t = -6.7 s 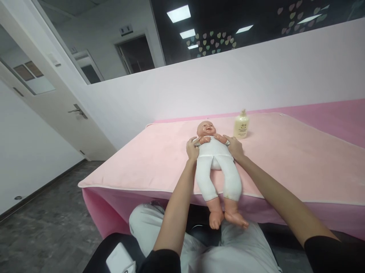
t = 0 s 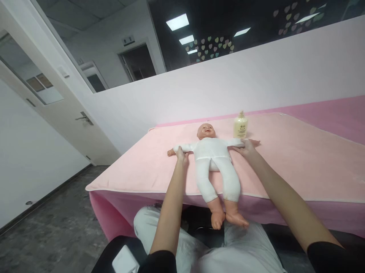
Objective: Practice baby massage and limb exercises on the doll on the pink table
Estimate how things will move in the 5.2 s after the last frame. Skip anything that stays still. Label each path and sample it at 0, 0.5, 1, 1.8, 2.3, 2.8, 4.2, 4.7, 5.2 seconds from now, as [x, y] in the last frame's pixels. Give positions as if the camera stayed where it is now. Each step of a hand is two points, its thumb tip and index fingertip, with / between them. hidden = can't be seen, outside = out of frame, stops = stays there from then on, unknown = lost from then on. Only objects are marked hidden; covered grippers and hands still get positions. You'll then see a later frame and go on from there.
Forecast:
right hand: [240, 141]/[239, 138] [240, 141]/[240, 139] [240, 142]/[240, 139] [223, 139]/[222, 140] [223, 141]/[223, 143] [228, 147]/[227, 145] [226, 147]/[222, 141] [228, 146]/[224, 142] [223, 141]/[225, 144]

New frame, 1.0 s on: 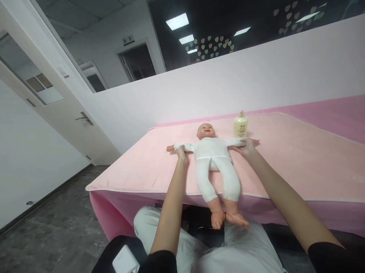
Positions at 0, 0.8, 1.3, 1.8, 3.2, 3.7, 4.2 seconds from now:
right hand: [240, 141]/[240, 139] [223, 139]/[222, 140] [223, 140]/[223, 143] [228, 147]/[227, 145] [226, 147]/[222, 141] [228, 146]/[224, 141] [223, 141]/[225, 144]

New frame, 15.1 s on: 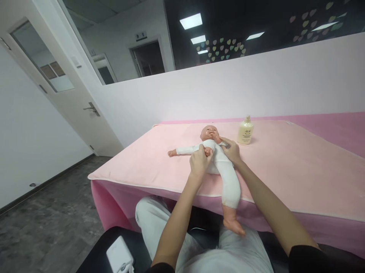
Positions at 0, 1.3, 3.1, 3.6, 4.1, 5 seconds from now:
left hand: [210, 151]/[205, 152] [207, 184]/[202, 173] [204, 177]/[202, 174] [202, 161]/[198, 154] [204, 195]/[200, 182] [206, 181]/[198, 170]

